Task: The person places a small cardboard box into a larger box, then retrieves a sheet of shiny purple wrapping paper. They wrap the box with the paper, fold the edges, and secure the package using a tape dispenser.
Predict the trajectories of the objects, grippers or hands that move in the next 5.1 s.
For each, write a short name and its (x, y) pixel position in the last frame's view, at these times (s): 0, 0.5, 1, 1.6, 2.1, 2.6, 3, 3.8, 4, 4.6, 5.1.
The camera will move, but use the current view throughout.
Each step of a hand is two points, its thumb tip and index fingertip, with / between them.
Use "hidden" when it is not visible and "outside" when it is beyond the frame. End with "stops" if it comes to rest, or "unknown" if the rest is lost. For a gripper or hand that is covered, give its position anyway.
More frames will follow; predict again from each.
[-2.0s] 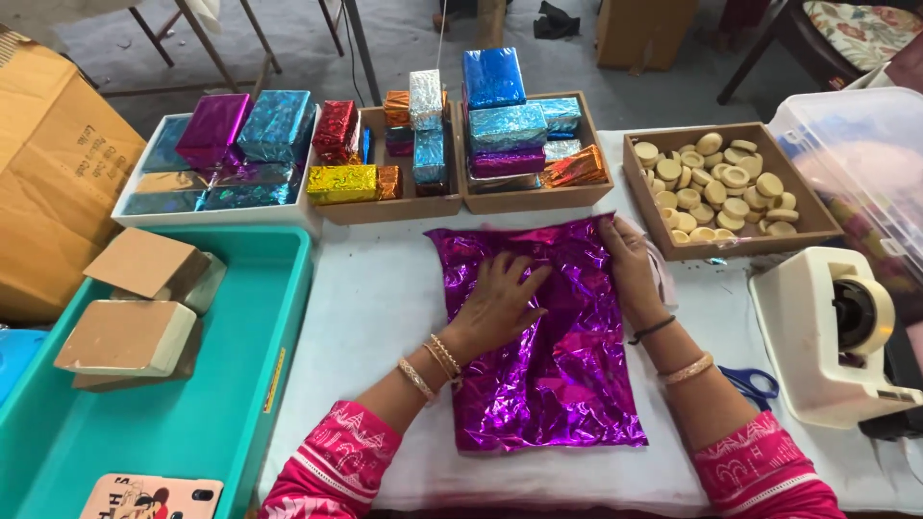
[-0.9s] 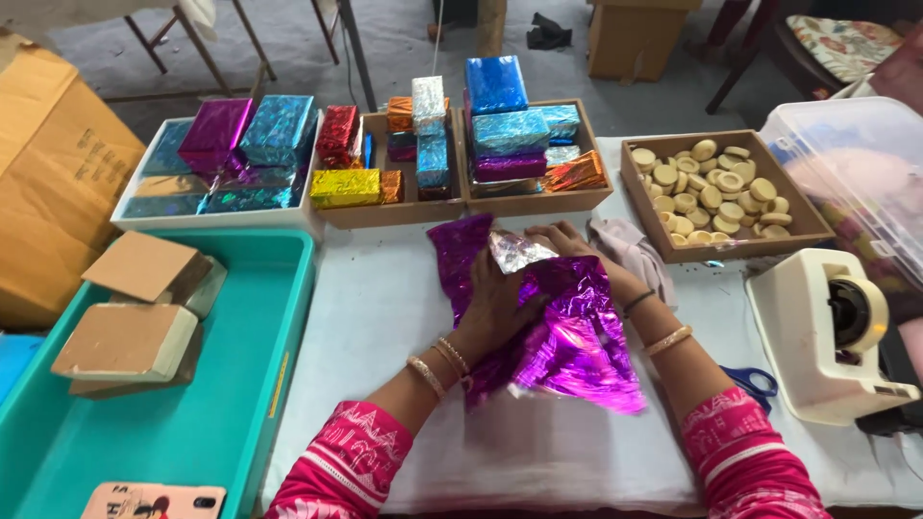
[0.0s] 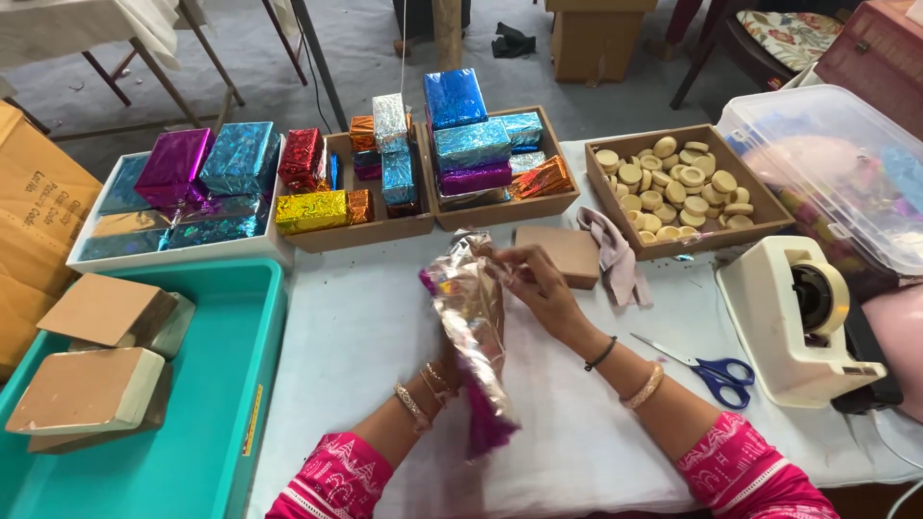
shiny purple and silver wrapping sheet: (473, 329) (461, 332) (486, 349) (490, 344) (508, 357) (518, 351) (535, 355) (530, 353) (524, 362) (460, 315) (500, 356)
small brown cardboard box: (560, 254) (560, 254) (560, 254) (560, 254) (560, 254) (560, 254) (560, 254) (560, 254) (560, 254) (561, 258) (572, 219)
left hand: (501, 297)/(499, 280) (437, 260)/(459, 250) (377, 225)/(408, 226) (402, 246)/(389, 219) (514, 292)/(481, 254) (525, 304)/(503, 275) (545, 314)/(517, 270) (523, 317)/(516, 285) (524, 338)/(514, 282) (503, 338)/(501, 286) (541, 353)/(550, 314)
right hand: (505, 280)/(501, 262) (517, 276)/(512, 251) (534, 284)/(516, 245) (534, 295)/(514, 254) (499, 342)/(490, 316) (526, 294)/(504, 307) (514, 294)/(493, 297) (543, 277)/(542, 273) (584, 228)/(591, 228) (557, 277)/(582, 222) (574, 232)/(593, 198)

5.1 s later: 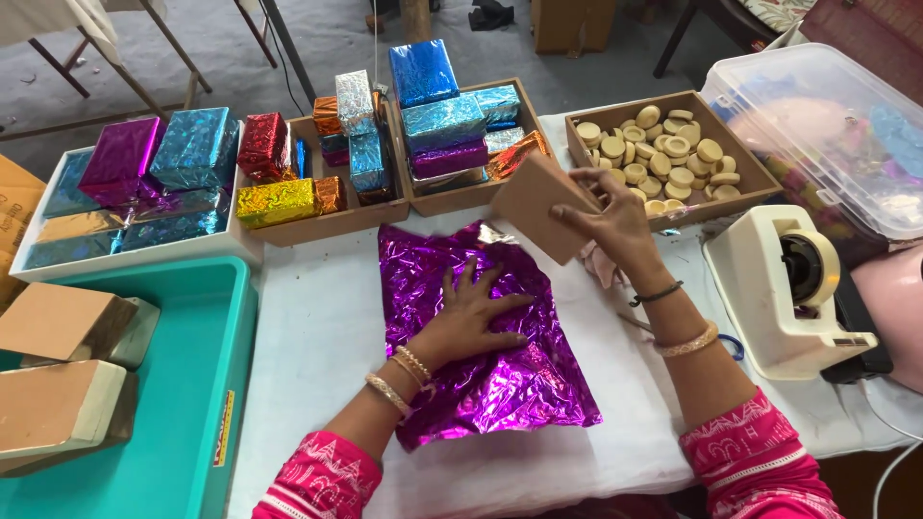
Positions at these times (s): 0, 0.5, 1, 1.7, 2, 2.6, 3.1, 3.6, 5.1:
shiny purple and silver wrapping sheet: (483, 346) (489, 337) (466, 323) (492, 315) (490, 309) (491, 315) (497, 327) (491, 328) (478, 322)
small brown cardboard box: (545, 208) (483, 249) (496, 241) (476, 260) (481, 266) (483, 289) (494, 288) (484, 287) (470, 295)
left hand: (524, 341)/(532, 300) (532, 335)/(538, 296) (524, 327)/(530, 304) (522, 335)/(542, 313) (523, 331)/(536, 309) (530, 346)/(524, 341) (483, 266)/(464, 219) (436, 243)/(438, 237) (400, 230)/(401, 234)
right hand: (552, 216)/(570, 179) (496, 251)/(506, 218) (509, 241)/(520, 215) (488, 283)/(483, 237) (509, 284)/(494, 250) (517, 309)/(480, 270) (528, 322)/(497, 247) (528, 318)/(486, 257) (530, 250)/(543, 213)

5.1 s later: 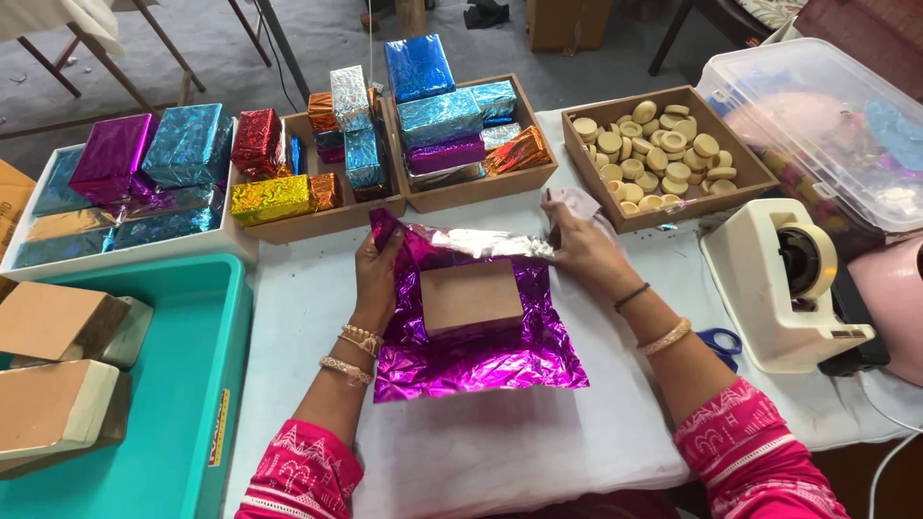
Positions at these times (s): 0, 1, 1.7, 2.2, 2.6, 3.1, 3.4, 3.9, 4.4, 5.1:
shiny purple and silver wrapping sheet: (479, 324) (502, 306) (502, 307) (505, 305) (506, 286) (511, 302) (512, 302) (512, 306) stops
small brown cardboard box: (470, 297) (505, 276) (502, 285) (503, 276) (503, 276) hidden hidden hidden hidden hidden
left hand: (400, 232)/(401, 236) (500, 306)/(496, 266) (492, 306)/(490, 260) (463, 264)/(455, 240) (454, 264)/(451, 251) (469, 299)/(464, 292) (472, 305)/(488, 299) (465, 304)/(488, 298) (471, 300)/(466, 299) (442, 303)/(445, 290)
right hand: (531, 253)/(543, 215) (560, 236)/(565, 211) (557, 248)/(554, 213) (547, 227)/(540, 210) (562, 233)/(558, 227) (582, 272)/(572, 256) (582, 286)/(577, 272) (533, 247)/(529, 239) (518, 297)/(510, 282) (518, 301)/(513, 284)

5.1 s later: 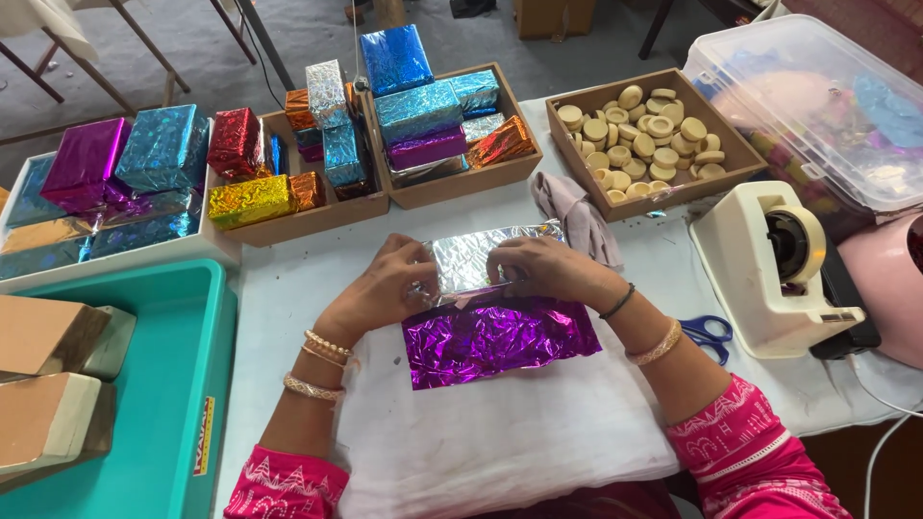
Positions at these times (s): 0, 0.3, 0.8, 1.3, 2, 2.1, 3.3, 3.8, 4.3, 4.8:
shiny purple and silver wrapping sheet: (493, 303) (495, 300) (493, 301) (479, 299) (480, 292) (479, 295) (477, 270) (473, 269) (472, 267) (481, 270)
left hand: (427, 300)/(430, 287) (479, 285)/(467, 269) (476, 293)/(475, 280) (472, 292)/(472, 281) (472, 294)/(471, 282) (472, 294)/(472, 281) (455, 291)/(466, 269) (428, 269)/(431, 250) (452, 274)/(455, 267) (488, 294)/(490, 261)
right hand: (503, 295)/(497, 278) (503, 294)/(498, 276) (530, 290)/(526, 270) (503, 372)/(491, 316) (515, 345)/(495, 323) (506, 351)/(493, 320) (487, 241)/(499, 234) (489, 237)/(498, 233) (489, 241)/(499, 236) (502, 217)/(509, 220)

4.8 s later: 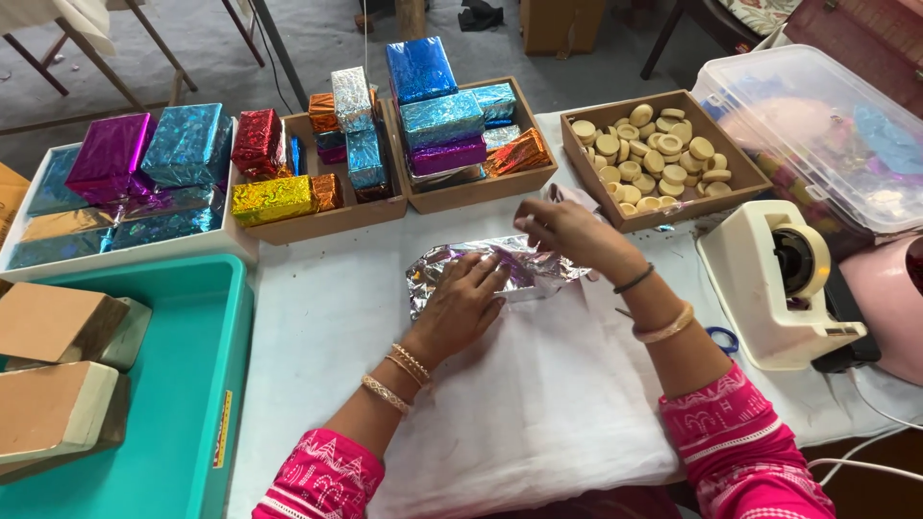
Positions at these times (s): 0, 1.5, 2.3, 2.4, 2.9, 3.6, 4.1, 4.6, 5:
left hand: (502, 299)/(506, 267) (504, 305)/(507, 269) (487, 272)/(479, 240) (485, 265)/(476, 244) (476, 255)/(471, 245) (456, 233)/(447, 231) (500, 275)/(495, 254) (497, 277)/(489, 257) (492, 274)/(487, 250)
right hand: (519, 225)/(525, 228) (556, 227)/(563, 218) (504, 260)/(512, 248) (506, 256)/(514, 246) (506, 249)/(512, 241) (511, 245)/(499, 237) (504, 244)/(502, 236) (572, 226)/(566, 212) (746, 320)/(749, 307)

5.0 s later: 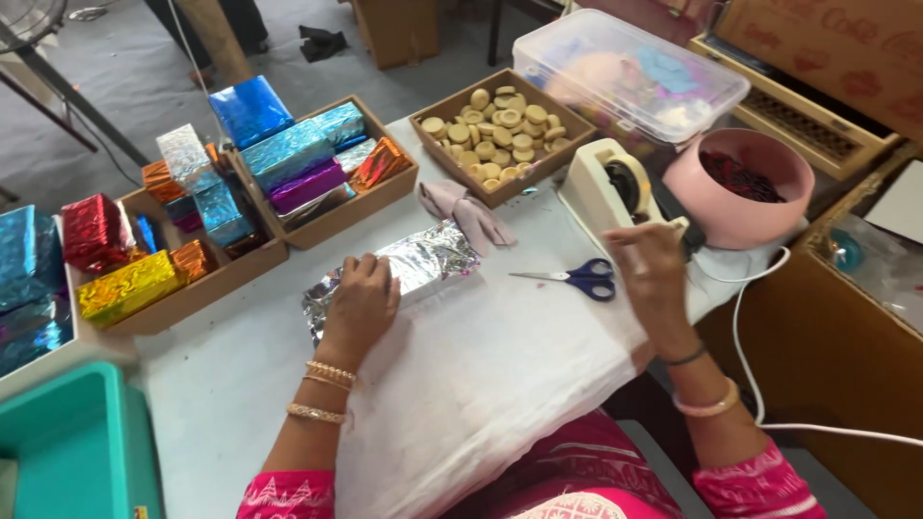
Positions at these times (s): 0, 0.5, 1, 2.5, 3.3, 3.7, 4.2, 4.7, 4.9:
piece of clear tape: hidden (661, 220) (663, 217) (632, 284) (386, 246) (392, 246) (398, 244) (406, 243) (407, 243)
right hand: (611, 245)/(609, 234) (663, 208)/(665, 211) (661, 213)/(670, 211) (633, 262)/(640, 265) (395, 248)/(400, 244) (404, 248)/(396, 240) (408, 248)/(396, 239) stops

